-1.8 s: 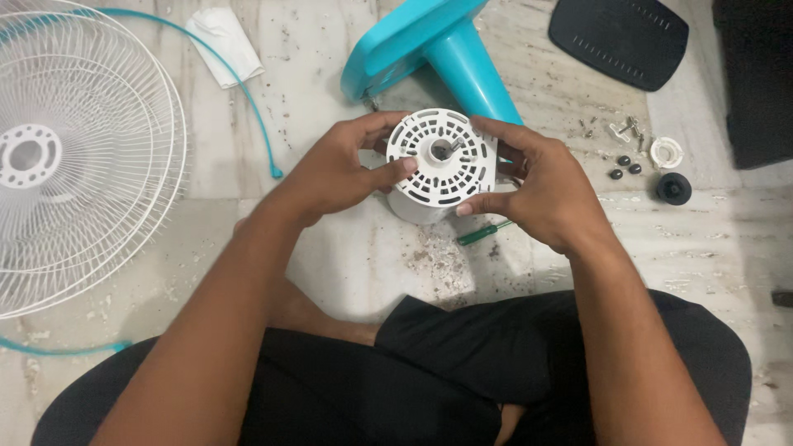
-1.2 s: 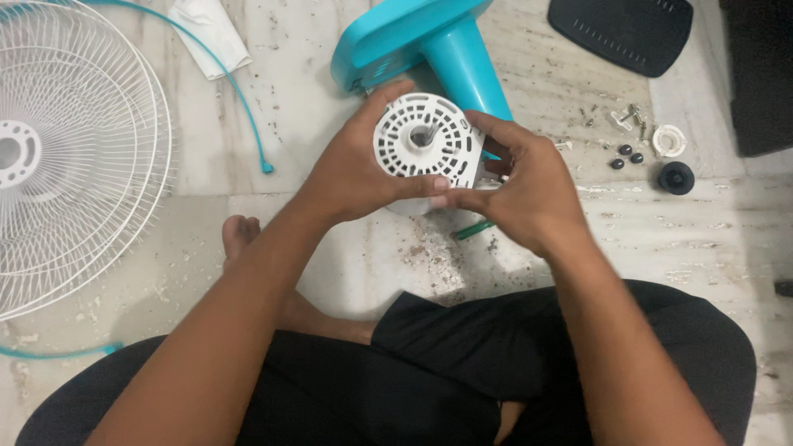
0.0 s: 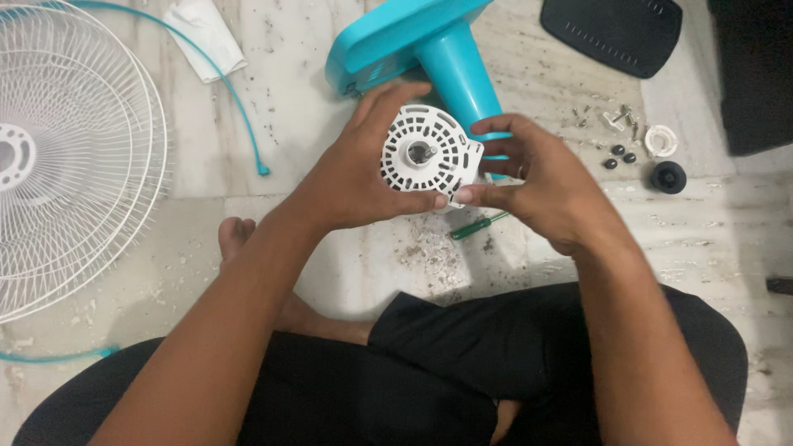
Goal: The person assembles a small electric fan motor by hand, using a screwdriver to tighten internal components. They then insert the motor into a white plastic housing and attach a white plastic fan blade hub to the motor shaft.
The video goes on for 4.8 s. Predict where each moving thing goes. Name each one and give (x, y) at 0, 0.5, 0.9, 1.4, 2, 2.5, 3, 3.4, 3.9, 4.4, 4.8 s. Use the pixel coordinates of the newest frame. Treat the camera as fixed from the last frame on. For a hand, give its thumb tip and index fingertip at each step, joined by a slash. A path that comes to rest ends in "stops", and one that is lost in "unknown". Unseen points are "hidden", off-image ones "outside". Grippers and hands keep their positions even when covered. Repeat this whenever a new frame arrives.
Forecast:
left hand: (440, 211)/(423, 90) (439, 221)/(450, 115) (438, 213)/(447, 115) (445, 216)/(438, 122) (453, 201)/(434, 112) (456, 208)/(433, 116) (453, 222)/(438, 113) (451, 202)/(440, 111) (456, 209)/(431, 108) (456, 212)/(434, 112) (458, 211)/(435, 115)
right hand: (460, 198)/(474, 134) (467, 156)/(469, 140) (475, 151)/(465, 141) (464, 150)/(459, 144) (465, 142)/(463, 142) (463, 146)/(460, 141) (482, 175)/(458, 142) (474, 170)/(460, 144) (459, 144)/(465, 136) (472, 141)/(464, 156) (467, 142)/(460, 156)

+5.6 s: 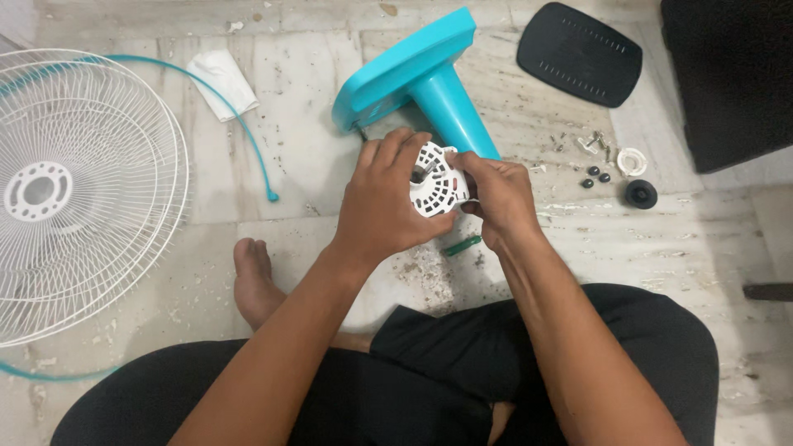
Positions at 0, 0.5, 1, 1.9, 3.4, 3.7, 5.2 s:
white fan motor housing with vented cover: (426, 180) (421, 179) (419, 186) (416, 177) (414, 178) (409, 180) (404, 180)
left hand: (449, 214)/(425, 136) (448, 224)/(424, 134) (421, 252)/(421, 140) (412, 242)/(410, 98) (413, 164)/(423, 165) (411, 161)/(420, 162) unknown
right hand: (455, 155)/(449, 170) (445, 173)/(448, 173) (445, 233)/(446, 128) (430, 237)/(430, 117) (426, 235)/(435, 111) (420, 235)/(429, 112) (424, 232)/(422, 126)

